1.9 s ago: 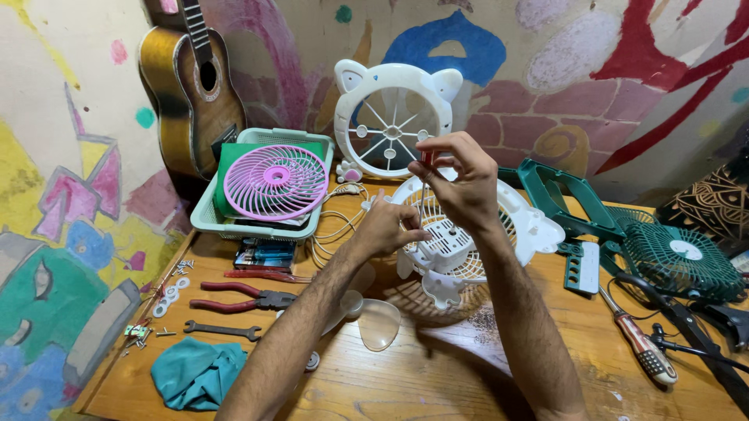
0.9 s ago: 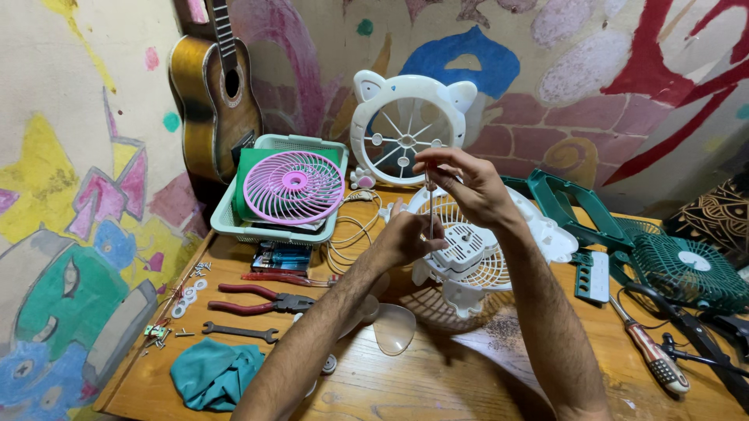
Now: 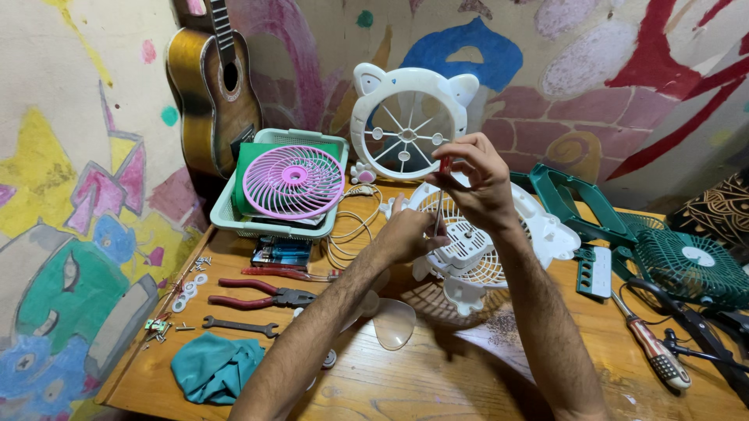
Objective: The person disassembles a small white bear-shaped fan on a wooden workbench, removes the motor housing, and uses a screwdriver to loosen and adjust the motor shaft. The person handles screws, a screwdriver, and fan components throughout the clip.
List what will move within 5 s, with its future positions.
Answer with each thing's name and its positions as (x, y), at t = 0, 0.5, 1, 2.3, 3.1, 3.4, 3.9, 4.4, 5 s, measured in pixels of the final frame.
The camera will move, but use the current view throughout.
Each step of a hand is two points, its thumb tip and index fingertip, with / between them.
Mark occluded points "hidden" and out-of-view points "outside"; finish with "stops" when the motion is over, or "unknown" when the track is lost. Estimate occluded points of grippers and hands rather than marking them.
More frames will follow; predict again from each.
long thin red-handled screwdriver: (440, 199) (445, 199) (448, 199) (456, 193) (448, 195) (506, 190) (586, 204) (616, 214) (694, 268)
white slotted motor cover: (462, 246) (463, 245) (463, 245) (461, 246) (460, 247) (467, 242) (488, 246) (500, 237) (513, 240)
white bear-shaped rear fan grille with motor: (482, 236) (482, 237) (482, 235) (480, 232) (480, 231) (479, 234) (490, 243) (498, 244) (497, 244)
left hand: (447, 244)/(441, 239) (449, 241)/(441, 238) (449, 241)/(442, 238) (440, 238)/(441, 234) (442, 244)/(430, 237) (442, 253)/(434, 233) (478, 282)/(461, 233) (486, 267)/(472, 234) (517, 276)/(502, 210)
right hand: (429, 180)/(433, 157) (432, 182)/(439, 157) (446, 175)/(444, 148) (443, 178)/(452, 152) (444, 173)/(440, 137) (543, 158)/(551, 129) (653, 164)/(668, 139) (688, 169)/(705, 144) (725, 192)/(743, 176)

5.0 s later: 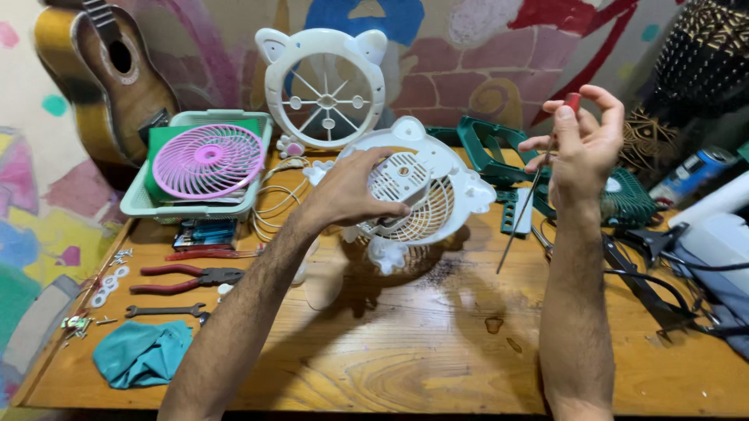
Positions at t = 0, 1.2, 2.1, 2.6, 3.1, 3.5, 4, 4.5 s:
long thin red-handled screwdriver: (537, 179) (567, 297) (533, 278) stops
white slotted motor cover: (398, 181) (505, 224) (608, 195) (612, 194) (575, 165) (561, 166) (545, 171) (541, 182)
large screwdriver with red, white and black handle: (563, 271) (563, 271) (563, 271) (563, 271) (563, 271) (559, 267) (571, 277) (645, 213)
left hand: (402, 215)/(388, 154) (507, 267)/(489, 194) (587, 196)/(580, 196) (579, 192)/(582, 218) (554, 194)/(560, 198) (552, 198)/(552, 195) (548, 204)/(547, 194) (540, 203)/(547, 206)
right hand: (565, 105)/(582, 88) (487, 243)/(489, 222) (569, 228)/(571, 205) (597, 211)/(596, 202) (590, 207)/(594, 201) (562, 253)/(573, 249) (576, 250)/(579, 253) (637, 206)/(656, 196)

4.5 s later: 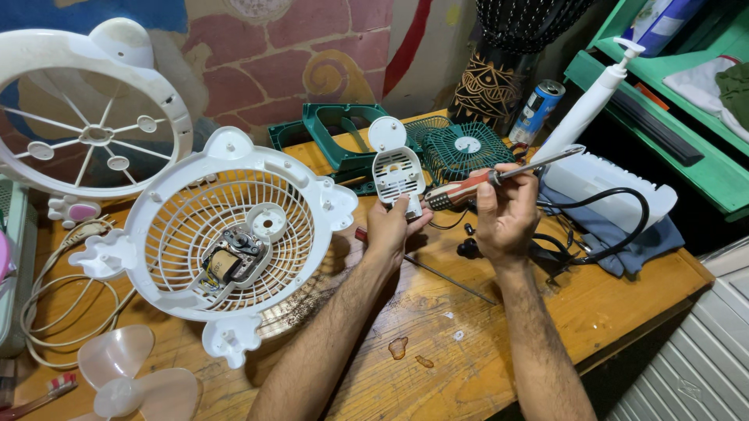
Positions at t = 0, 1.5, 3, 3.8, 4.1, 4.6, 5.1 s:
white slotted motor cover: (397, 170) (387, 147) (393, 138) (397, 141) (412, 145) (422, 154) (422, 163)
large screwdriver with red, white and black handle: (497, 177) (481, 201) (443, 272) (456, 252) (468, 239) (463, 260) (449, 251)
left hand: (403, 193)/(412, 192) (398, 180)/(397, 172) (401, 174)/(399, 164) (407, 177)/(408, 172) (414, 182)/(418, 180) (419, 180)/(414, 186) (420, 188)/(414, 190)
right hand: (483, 185)/(497, 169) (485, 194)/(479, 183) (419, 216)/(412, 189) (440, 199)/(426, 192) (461, 191)/(446, 190) (440, 229)/(438, 215) (435, 245)/(436, 232)

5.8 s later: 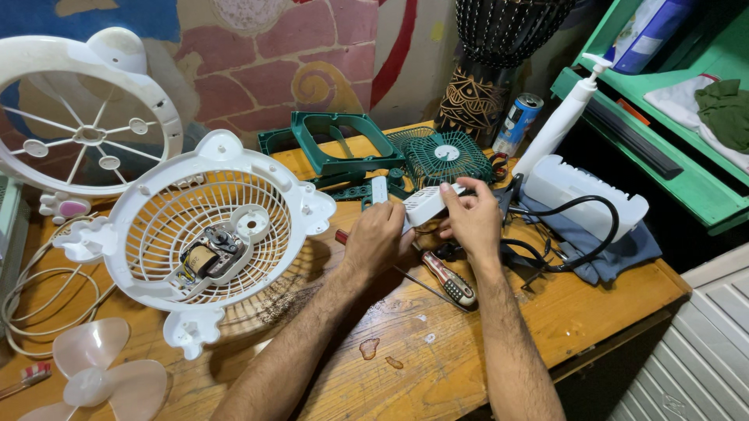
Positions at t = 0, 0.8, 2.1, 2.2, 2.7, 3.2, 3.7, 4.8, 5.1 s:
white slotted motor cover: (428, 203) (431, 219) (408, 223) stops
left hand: (410, 232)/(397, 216) (429, 264)/(404, 238) (221, 379)/(221, 367) (191, 400)/(177, 386) outside outside outside outside outside
right hand: (446, 185)/(457, 180) (457, 213)/(455, 212) (247, 346)/(223, 345) (206, 359)/(189, 361) outside outside outside outside outside

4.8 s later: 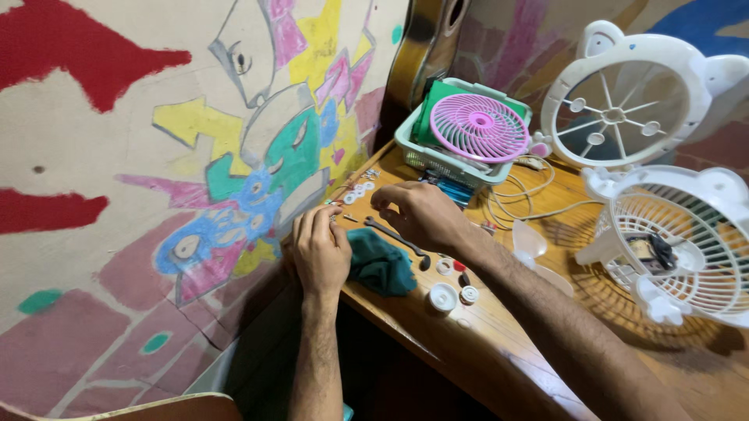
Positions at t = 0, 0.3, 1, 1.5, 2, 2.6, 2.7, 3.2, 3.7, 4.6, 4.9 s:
white bear-shaped rear fan grille with motor: (682, 243) (682, 243) (682, 243) (682, 243) (682, 243) (682, 243) (682, 243) (682, 243) (685, 269) (668, 273) (670, 272)
left hand: (330, 223)/(337, 211) (426, 241)/(439, 232) outside outside outside outside outside outside (646, 277)/(653, 241) (629, 276)/(641, 248) (628, 275)/(636, 247)
right hand: (380, 213)/(374, 203) (482, 235)/(479, 219) outside outside outside outside outside outside outside outside outside

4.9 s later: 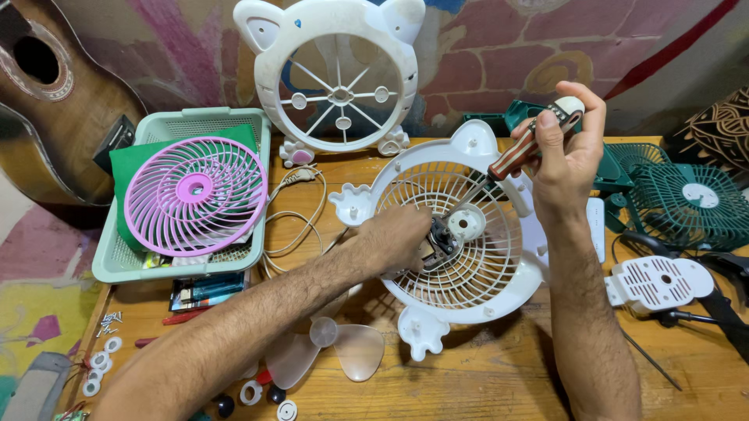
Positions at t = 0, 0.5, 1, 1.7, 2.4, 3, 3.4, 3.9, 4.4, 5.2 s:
large screwdriver with red, white and black handle: (510, 161) (493, 165) (493, 169) (485, 181) (470, 187) (461, 202) (455, 201) (444, 223) (443, 203) (458, 199)
left hand: (416, 271)/(412, 232) (413, 269)/(411, 227) (419, 272)/(410, 229) (420, 270)/(422, 236) (422, 273)/(418, 238) (423, 270)/(420, 251) (420, 275)/(415, 252) (423, 279)/(413, 251) (424, 275)/(413, 245) (425, 271)/(417, 239)
right hand: (546, 114)/(560, 92) (511, 134)/(532, 107) (506, 142)/(529, 116) (485, 150)/(513, 127) (459, 164)/(487, 137) (438, 175)/(471, 170) (436, 177)/(458, 158) (437, 211)/(433, 180) (413, 174)/(449, 156) (431, 179)/(453, 139)

